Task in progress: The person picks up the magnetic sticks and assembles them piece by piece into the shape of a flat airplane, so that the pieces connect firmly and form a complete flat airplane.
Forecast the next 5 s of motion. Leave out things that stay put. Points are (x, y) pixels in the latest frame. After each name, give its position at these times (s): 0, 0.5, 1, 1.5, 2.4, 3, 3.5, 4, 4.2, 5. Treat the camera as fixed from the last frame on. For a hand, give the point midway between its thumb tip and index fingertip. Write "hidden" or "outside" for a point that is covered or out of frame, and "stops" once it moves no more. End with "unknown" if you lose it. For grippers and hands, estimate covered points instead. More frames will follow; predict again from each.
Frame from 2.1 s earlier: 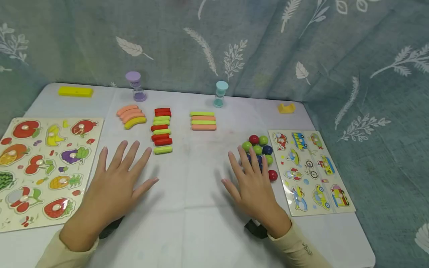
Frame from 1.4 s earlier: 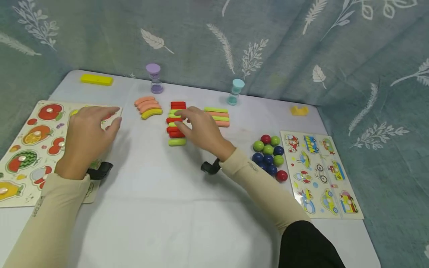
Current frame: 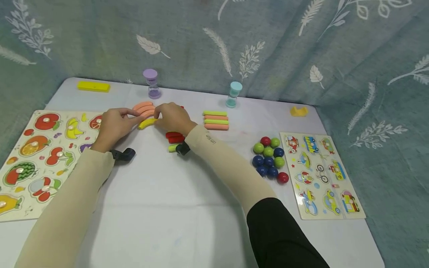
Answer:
pink curved magnetic stick: (147, 113) (147, 115) (143, 130) (151, 162) (185, 166) (187, 166) stops
yellow curved magnetic stick: (148, 122) (153, 122) (202, 156) (221, 172) (217, 170) (210, 166) (209, 164) (210, 168) (211, 169) (208, 172)
left hand: (134, 117) (132, 119) (128, 137) (135, 169) (178, 165) (182, 166) (187, 164) (185, 163) stops
right hand: (148, 121) (154, 124) (202, 158) (220, 175) (215, 171) (203, 166) (203, 165) (202, 167) (203, 169) (205, 168)

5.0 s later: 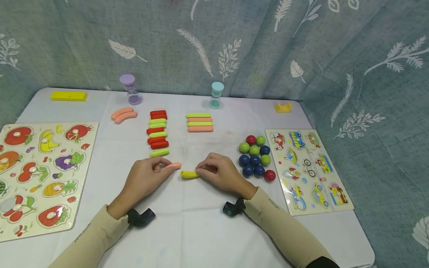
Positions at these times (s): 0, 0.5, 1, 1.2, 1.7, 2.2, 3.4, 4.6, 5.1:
pink curved magnetic stick: (171, 167) (171, 167) (171, 167) (172, 166) (171, 167) (172, 167) (172, 179) (174, 197) (170, 195)
yellow curved magnetic stick: (192, 175) (192, 174) (195, 175) (196, 174) (195, 173) (196, 170) (190, 168) (185, 174) (181, 171)
left hand: (167, 167) (167, 168) (167, 167) (167, 167) (167, 167) (167, 168) (167, 173) (174, 176) (170, 174)

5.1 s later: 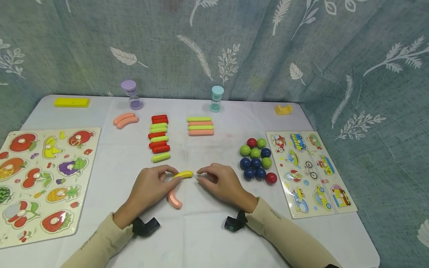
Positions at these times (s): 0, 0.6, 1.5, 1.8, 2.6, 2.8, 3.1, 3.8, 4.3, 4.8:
pink curved magnetic stick: (172, 198) (168, 197) (158, 201) stops
yellow curved magnetic stick: (182, 174) (178, 173) (156, 176) (156, 175) (157, 174) (160, 173) stops
short lime-green magnetic stick: (161, 157) (161, 157) (161, 157) (160, 157) (177, 162) (183, 165) (180, 169) stops
left hand: (172, 177) (169, 175) (148, 178) (150, 174) (152, 174) (154, 173) (156, 173) (163, 172) stops
right hand: (190, 176) (213, 185) (177, 166) (162, 157) (174, 161) (180, 165) (177, 168) (177, 171) (179, 171) (207, 180)

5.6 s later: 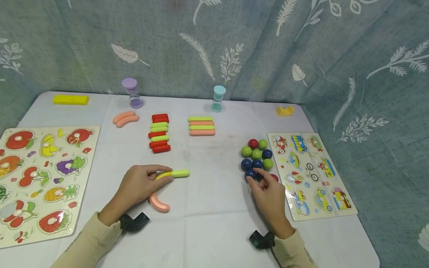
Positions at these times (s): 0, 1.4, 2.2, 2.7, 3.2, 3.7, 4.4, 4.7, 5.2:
pink curved magnetic stick: (156, 204) (155, 205) (148, 202) (152, 177) (150, 167) (145, 168) stops
yellow curved magnetic stick: (162, 176) (161, 176) (156, 175) (172, 168) (170, 164) (167, 163) stops
short lime-green magnetic stick: (181, 173) (180, 174) (178, 175) (185, 181) (179, 180) (177, 179) stops
dark blue magnetic ball: (251, 176) (195, 174) (193, 177) (193, 193) (184, 194) (179, 195) stops
left hand: (164, 175) (165, 175) (142, 186) (153, 169) (152, 164) (170, 193) stops
right hand: (242, 173) (187, 172) (186, 177) (186, 194) (181, 192) (179, 194) (183, 164) (165, 150) (160, 149)

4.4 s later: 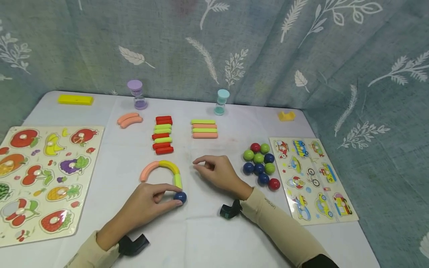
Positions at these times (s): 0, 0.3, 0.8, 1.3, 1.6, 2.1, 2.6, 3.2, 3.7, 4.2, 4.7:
short red magnetic stick: (165, 150) (165, 150) (164, 150) (184, 158) (197, 174) (200, 193) stops
right hand: (186, 165) (169, 152) (163, 150) (182, 158) (196, 173) (200, 191) (198, 195) (197, 196) (197, 193) (204, 191) (242, 180)

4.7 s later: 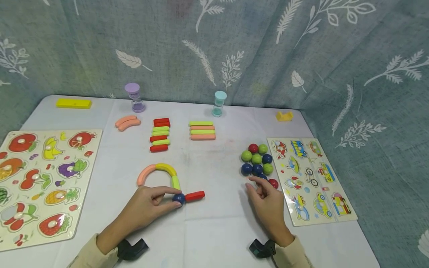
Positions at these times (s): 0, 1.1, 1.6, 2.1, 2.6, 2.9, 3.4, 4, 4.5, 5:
dark blue magnetic ball: (262, 178) (256, 182) (239, 186) (216, 190) (209, 187) stops
right hand: (240, 181) (248, 181) (231, 185) (209, 189) (202, 186) (202, 188) (202, 188) (201, 190) (202, 188) (201, 184)

